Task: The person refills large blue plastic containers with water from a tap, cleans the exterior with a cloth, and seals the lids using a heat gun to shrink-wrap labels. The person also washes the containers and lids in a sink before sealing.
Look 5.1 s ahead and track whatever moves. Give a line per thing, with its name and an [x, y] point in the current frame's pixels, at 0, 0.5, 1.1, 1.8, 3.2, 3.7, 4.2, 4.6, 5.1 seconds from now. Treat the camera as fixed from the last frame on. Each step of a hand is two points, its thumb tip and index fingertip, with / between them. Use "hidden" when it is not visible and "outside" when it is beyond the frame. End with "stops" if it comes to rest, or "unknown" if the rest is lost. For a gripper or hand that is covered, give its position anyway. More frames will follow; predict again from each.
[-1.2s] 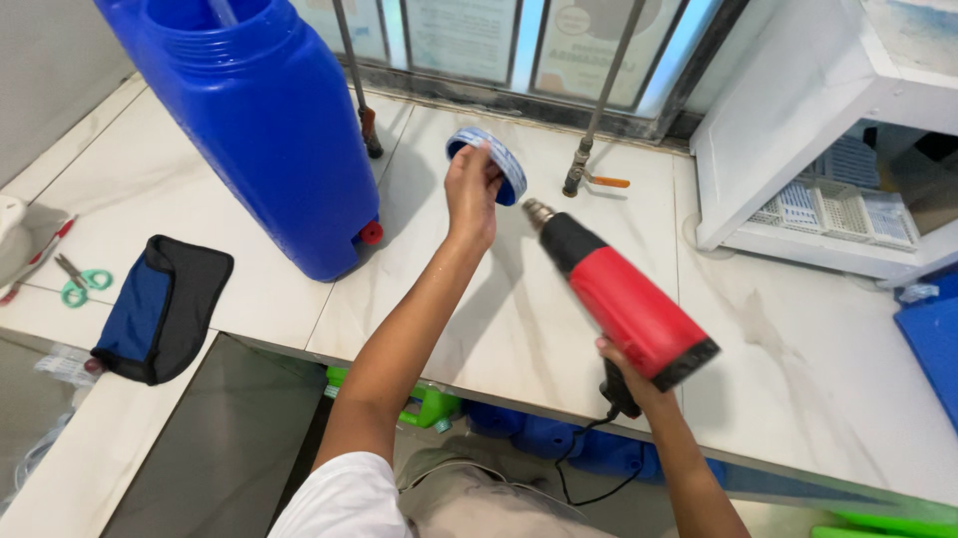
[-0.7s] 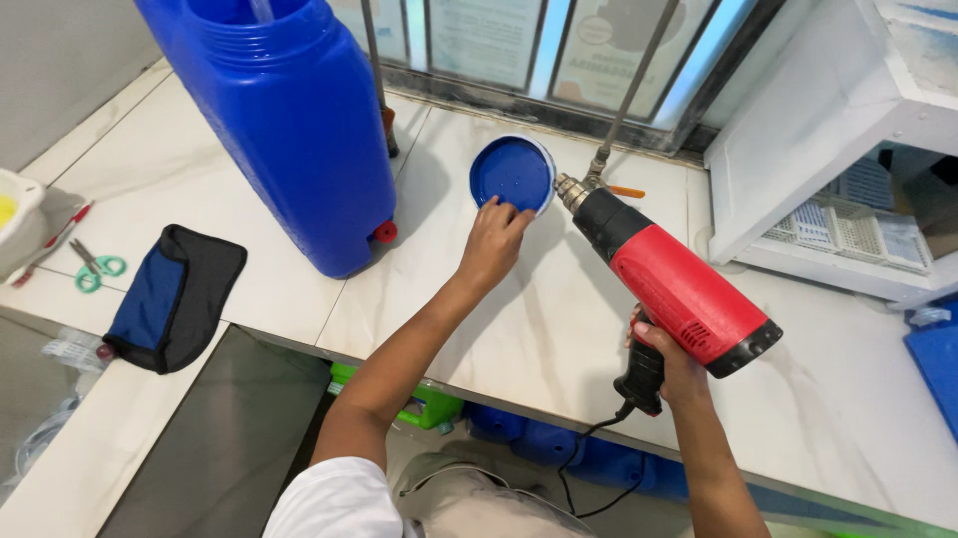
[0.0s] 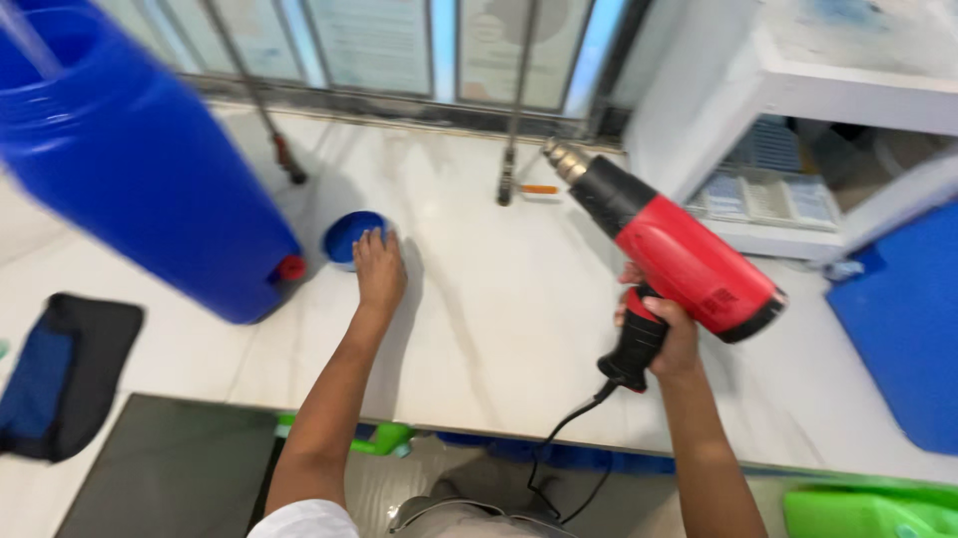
red and black heat gun: [674, 251] outside [874, 278] [482, 240] [471, 256] [453, 258] [495, 249] [490, 250] [443, 255]
small printed shrink-wrap seal: hidden hidden [725, 210] [282, 288] [302, 265] [297, 264] [300, 264] stops
left hand: [404, 251]/[404, 228] [716, 186]/[713, 179] [675, 242]/[685, 210] [295, 293]/[288, 301] [334, 274]/[332, 269] [329, 272]/[321, 267] [328, 265]/[326, 265] [328, 279]/[323, 269] [317, 287]/[306, 275]
right hand: [651, 303]/[632, 268] [912, 398]/[879, 345] [854, 333]/[807, 292] [497, 289]/[464, 269] [481, 301]/[463, 297] [465, 300]/[452, 299] [505, 295]/[489, 294] [500, 295]/[484, 293] [456, 301]/[445, 295]

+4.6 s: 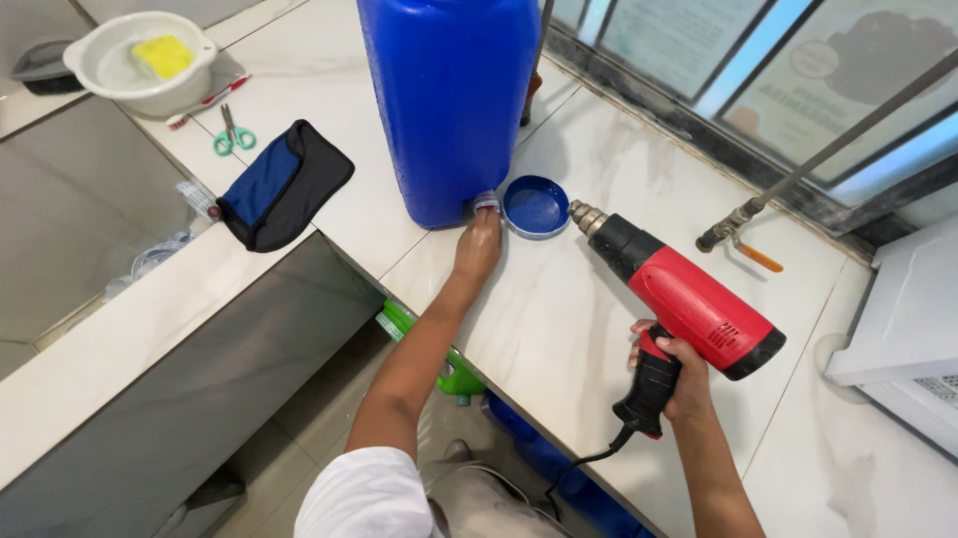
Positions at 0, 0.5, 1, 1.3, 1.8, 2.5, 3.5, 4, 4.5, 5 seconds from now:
red and black heat gun: [678, 293] [626, 270] [632, 283] [596, 266] [597, 255] [789, 277] hidden hidden hidden hidden
blue and black cloth: [286, 185] [286, 185] [286, 185] [286, 185] [286, 185] [286, 185] [286, 185] [285, 161] [16, 154] [24, 216]
left hand: [494, 225]/[496, 214] [481, 226]/[477, 210] [487, 224]/[486, 207] [485, 221]/[489, 207] [493, 231]/[486, 203] [485, 265]/[472, 231] [403, 229]/[403, 219] [278, 175]/[273, 173] outside outside
right hand: [661, 342]/[642, 330] [612, 321]/[603, 308] [619, 332]/[609, 321] [584, 310]/[577, 304] [582, 292]/[577, 288] [747, 332]/[745, 319] [821, 240]/[830, 202] [311, 219]/[310, 186] [0, 80]/[6, 85] outside

